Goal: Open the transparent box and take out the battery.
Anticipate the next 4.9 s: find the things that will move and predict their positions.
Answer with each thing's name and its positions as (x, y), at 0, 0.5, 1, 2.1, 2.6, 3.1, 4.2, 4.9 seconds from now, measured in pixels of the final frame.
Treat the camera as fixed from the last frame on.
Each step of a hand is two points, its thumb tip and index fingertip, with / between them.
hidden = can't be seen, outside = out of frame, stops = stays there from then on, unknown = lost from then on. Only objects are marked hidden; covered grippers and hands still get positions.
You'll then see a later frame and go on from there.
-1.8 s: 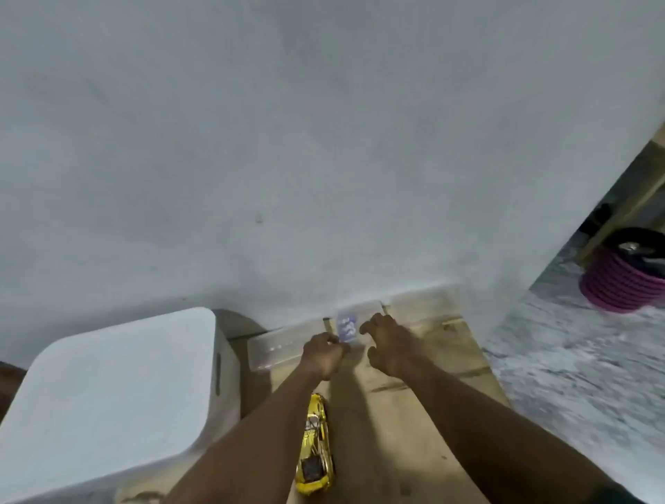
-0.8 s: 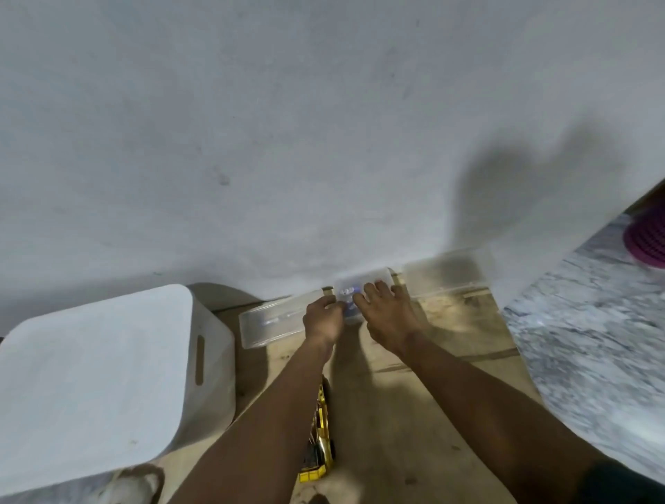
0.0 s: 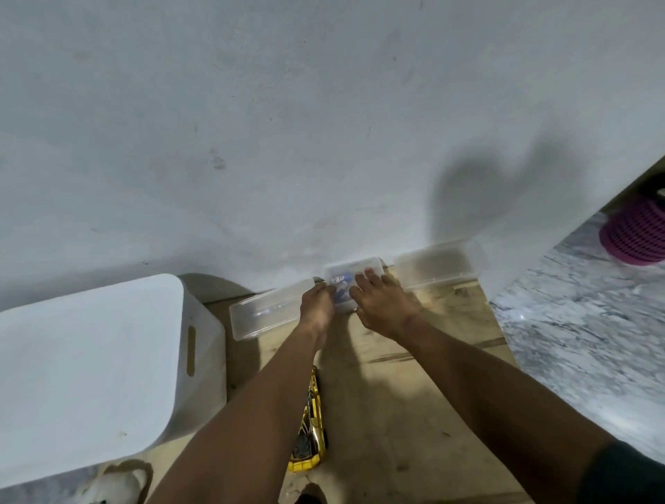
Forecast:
blue batteries: (344, 287) (344, 287) (340, 294) hidden (341, 297) (382, 277) hidden (379, 346)
left hand: (339, 288)/(344, 291) (336, 261)/(347, 280) (335, 267)/(349, 280) (335, 258)/(342, 281) (336, 265)/(346, 286) (332, 256)/(332, 275) (333, 306)/(332, 285) (337, 305)/(333, 287)
right hand: (369, 309)/(360, 289) (356, 277)/(369, 283) (345, 285)/(342, 279) (337, 299)/(343, 312) (333, 307)/(335, 307) (363, 281)/(370, 289) (359, 303)/(356, 278) (366, 342)/(379, 331)

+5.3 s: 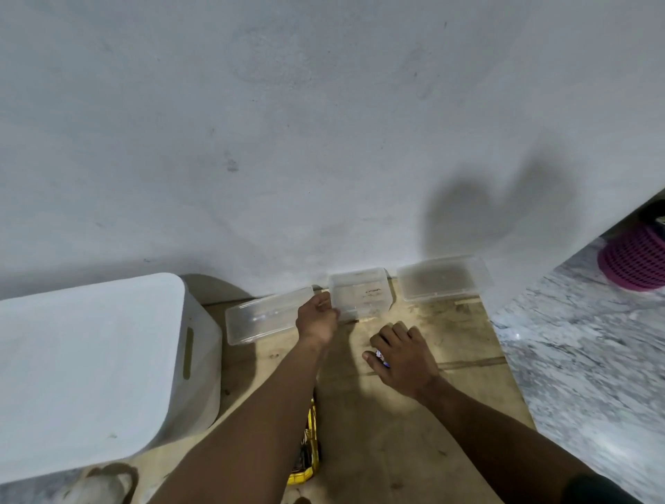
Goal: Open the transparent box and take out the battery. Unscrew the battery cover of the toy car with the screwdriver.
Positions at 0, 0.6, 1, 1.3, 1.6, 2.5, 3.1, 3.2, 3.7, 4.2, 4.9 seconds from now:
blue batteries: (381, 357) (390, 331) stops
clear-handled screwdriver: (272, 314) (272, 314) (272, 314) (272, 314) (272, 314) (272, 314) (277, 310) (277, 309) (276, 323) (322, 336) (316, 368)
gold toy car: (309, 444) (309, 444) (309, 444) (309, 444) (309, 444) (309, 444) (309, 444) (309, 444) (309, 444) (309, 444) (305, 419)
left hand: (336, 314)/(334, 296) (272, 308)/(277, 297) (275, 341)/(256, 306) (257, 337)/(257, 307) (252, 342)/(256, 307) (247, 304)/(250, 288) (245, 288)/(257, 280) (243, 288)/(257, 278) (242, 296)/(254, 285) (268, 352)/(276, 333) (310, 409)/(293, 370)
right hand: (369, 352)/(381, 345) (313, 339)/(312, 329) (286, 333)/(280, 312) (293, 333)/(283, 313) (308, 340)/(292, 317) (306, 323)/(305, 314) (296, 304)/(292, 296) (298, 306)/(294, 298) (291, 321)/(284, 313) (334, 351)/(329, 348) (314, 364)/(311, 362)

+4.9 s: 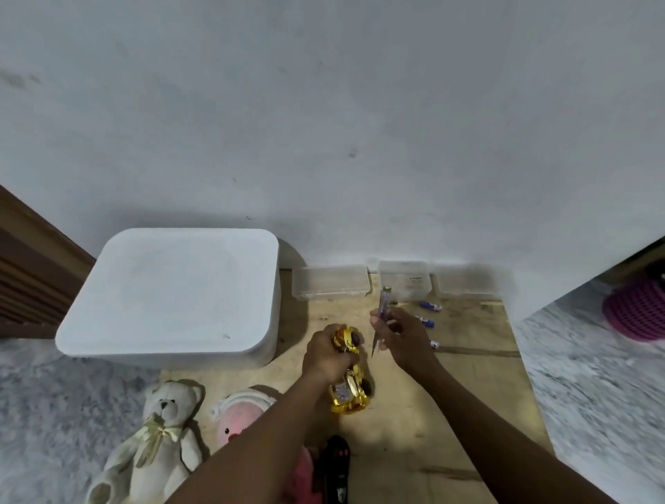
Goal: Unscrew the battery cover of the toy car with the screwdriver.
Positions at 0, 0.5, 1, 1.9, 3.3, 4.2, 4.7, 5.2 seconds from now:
clear-handled screwdriver: (381, 317) (361, 320) (342, 320) (338, 324) (349, 319) (346, 316) (341, 321) (317, 334)
gold toy car: (349, 370) (328, 369) (300, 366) (293, 378) (296, 367) (296, 369) (299, 367) (296, 363)
left hand: (362, 356)/(347, 327) (326, 363)/(318, 326) (276, 337)/(308, 332) (289, 359)/(277, 315) (275, 353)/(283, 337) (278, 361)/(287, 341) (280, 356)/(286, 343) (273, 357)/(281, 340)
right hand: (375, 317)/(372, 317) (352, 325)/(350, 314) (336, 324)/(331, 314) (331, 328)/(328, 316) (338, 318)/(337, 309) (334, 317)/(333, 306) (325, 321)/(328, 308) (313, 328)/(348, 282)

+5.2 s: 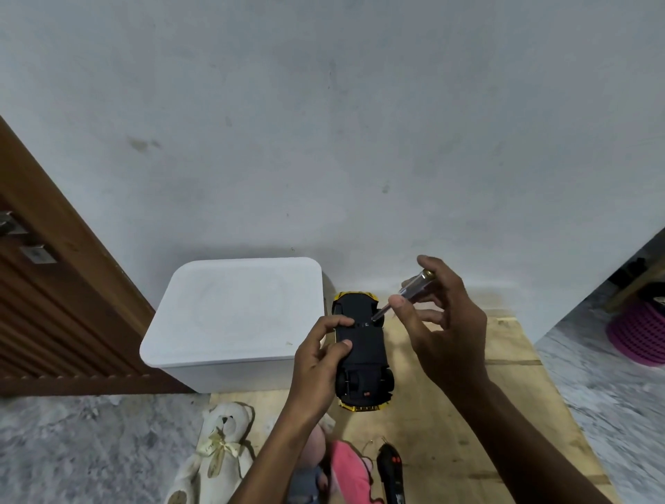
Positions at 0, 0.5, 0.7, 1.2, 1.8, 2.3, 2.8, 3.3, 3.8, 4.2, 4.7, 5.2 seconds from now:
clear-handled screwdriver: (403, 295) (401, 296) (399, 295) (395, 295) (388, 289) (382, 291) (379, 293) (377, 292) stops
gold toy car: (362, 351) (361, 353) (362, 352) (363, 346) (359, 345) (355, 347) (354, 348) (349, 346) stops
left hand: (345, 344)/(351, 328) (350, 354)/(354, 326) (350, 354)/(355, 326) (351, 348)/(356, 321) (348, 348)/(352, 322) (342, 351)/(346, 325) (341, 353)/(345, 326) (336, 351)/(341, 324) stops
right hand: (394, 297)/(421, 257) (405, 291)/(410, 256) (397, 289)/(407, 257) (387, 291)/(396, 256) (389, 285)/(398, 252) (386, 289)/(388, 252) (382, 287)/(384, 251) (376, 285)/(379, 250) (384, 283)/(384, 238) (381, 284)/(382, 238) (374, 285)/(379, 246) (376, 284)/(378, 242)

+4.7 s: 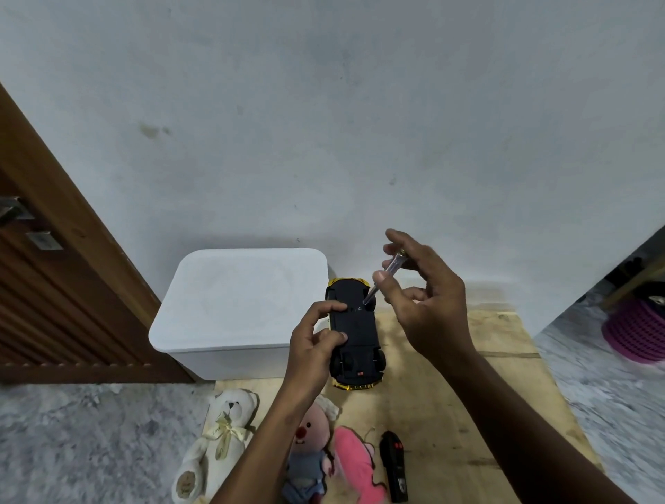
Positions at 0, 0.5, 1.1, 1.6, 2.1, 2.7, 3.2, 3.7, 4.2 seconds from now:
clear-handled screwdriver: (386, 276) (383, 277) (381, 273) (381, 273) (378, 274) (375, 278) (374, 275) stops
right hand: (384, 273)/(391, 234) (387, 272)/(390, 231) (382, 269)/(387, 228) (384, 270)/(387, 229) (384, 274)/(388, 223) (369, 276)/(376, 238) (376, 272)/(376, 234) (379, 272)/(382, 224) (372, 272)/(372, 233)

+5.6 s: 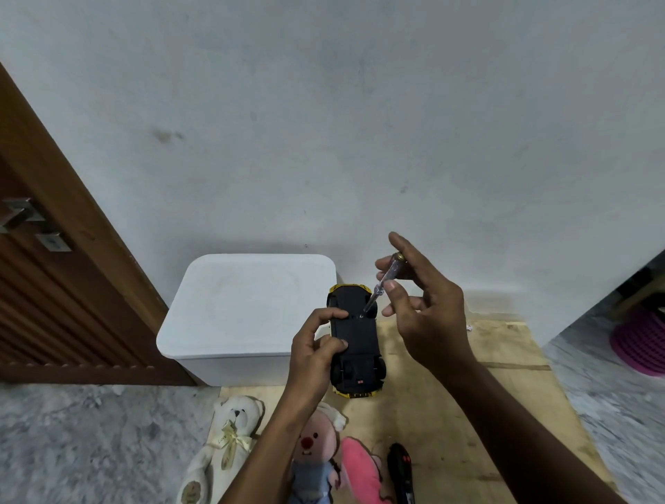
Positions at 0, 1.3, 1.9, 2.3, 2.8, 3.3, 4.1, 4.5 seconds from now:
clear-handled screwdriver: (384, 283) (387, 290) (390, 287) (391, 286) (390, 289) (390, 286) (394, 287) (452, 286)
gold toy car: (355, 340) (356, 343) (358, 343) (358, 344) (359, 345) (358, 342) (361, 344) (373, 346)
left hand: (343, 345)/(349, 320) (344, 347)/(349, 322) (346, 348)/(351, 321) (345, 349)/(351, 322) (346, 348)/(351, 322) (345, 346)/(350, 322) (348, 349)/(354, 323) (361, 351)/(366, 324)
right hand: (390, 282)/(393, 236) (383, 287)/(389, 249) (399, 287)/(399, 242) (399, 286)/(400, 240) (391, 286)/(395, 244) (388, 286)/(393, 242) (395, 287)/(406, 235) (464, 275)/(487, 247)

